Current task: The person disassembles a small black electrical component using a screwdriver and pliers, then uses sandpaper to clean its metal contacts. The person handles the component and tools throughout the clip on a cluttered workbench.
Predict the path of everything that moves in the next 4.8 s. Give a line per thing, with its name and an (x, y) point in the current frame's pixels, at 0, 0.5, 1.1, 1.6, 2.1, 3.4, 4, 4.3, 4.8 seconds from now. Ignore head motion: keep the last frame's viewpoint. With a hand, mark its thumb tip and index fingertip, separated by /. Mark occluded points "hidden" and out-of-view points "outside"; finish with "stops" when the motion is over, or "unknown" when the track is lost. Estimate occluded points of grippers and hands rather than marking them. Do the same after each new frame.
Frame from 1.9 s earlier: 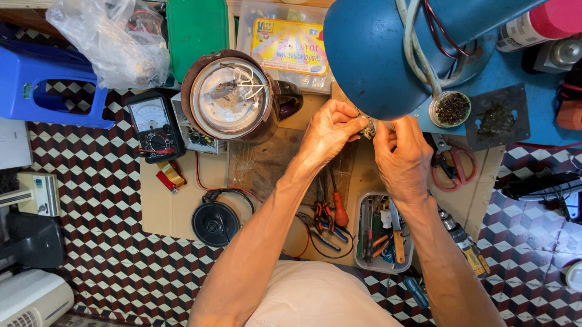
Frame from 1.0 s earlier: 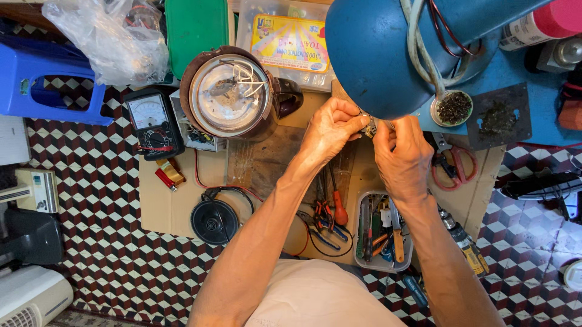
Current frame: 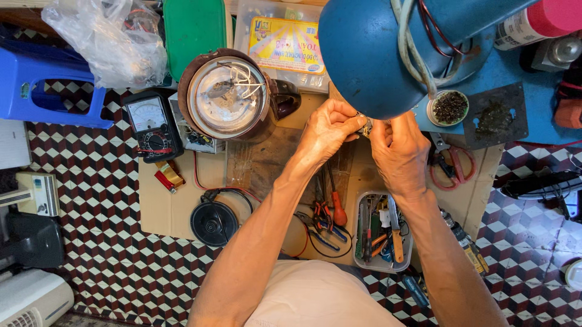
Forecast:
small black electrical component: (366, 128) (364, 130) (365, 129) (364, 128) (364, 127) (339, 122) (345, 132) (349, 132) (351, 123)
folded piece of sandpaper: (380, 125) (380, 126) hidden hidden (379, 125) (364, 127) (366, 127) (368, 127) (377, 131)
left hand: (363, 118)/(354, 114) (362, 117)/(353, 113) (362, 118)/(353, 114) (362, 118)/(354, 114) (362, 116)/(352, 113) (339, 130)/(335, 115) (335, 121)/(346, 127) (337, 122)/(351, 127) (338, 117)/(349, 118)
right hand: (378, 122)/(382, 118) (379, 121)/(383, 119) (379, 119)/(383, 113) (376, 120)/(381, 114) (382, 132)/(388, 127) (360, 135)/(362, 132) (361, 140)/(369, 130) (365, 136)/(371, 128) (369, 148)/(376, 144)

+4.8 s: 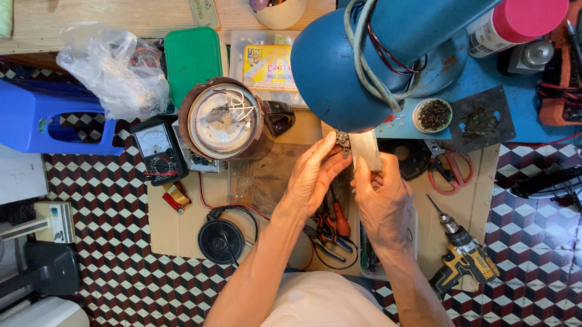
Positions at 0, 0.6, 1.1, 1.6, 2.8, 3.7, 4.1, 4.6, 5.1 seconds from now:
small black electrical component: (342, 141) (340, 141) (349, 145) (351, 148) (353, 148) stops
folded piece of sandpaper: (365, 148) (360, 153) (342, 158) (339, 156) (342, 158) stops
left hand: (329, 137)/(340, 136) (333, 144)/(342, 142) (329, 152)/(340, 149) (330, 157)/(342, 148) (329, 155)/(344, 148) (329, 154)/(344, 147) stops
right hand: (359, 164)/(365, 161) (359, 169)/(365, 165) (346, 176)/(349, 168) (347, 176)/(349, 162) stops

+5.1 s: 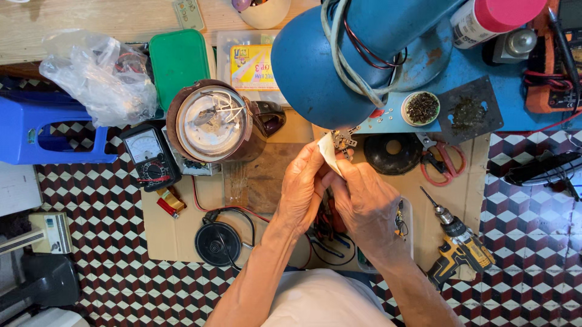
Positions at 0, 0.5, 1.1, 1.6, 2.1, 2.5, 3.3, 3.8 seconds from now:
small black electrical component: (343, 142) (331, 140) (326, 140) (321, 140) (321, 139) (313, 146) (279, 194) (303, 191)
folded piece of sandpaper: (329, 153) (352, 149) (355, 151) (340, 146) (332, 143) (351, 168) (376, 273) (417, 264)
left hand: (317, 147)/(333, 141) (319, 146)/(335, 139) (312, 148)/(324, 136) (314, 150)/(325, 141) (317, 152)/(325, 145) (293, 150)/(307, 144) (282, 211)/(273, 181) (306, 205)/(297, 176)
right hand: (335, 170)/(336, 157) (348, 163)/(355, 156) (351, 168)/(355, 160) (337, 158)/(343, 154) (330, 156)/(336, 151) (349, 185)/(353, 182) (369, 287)/(372, 284) (419, 282)/(419, 264)

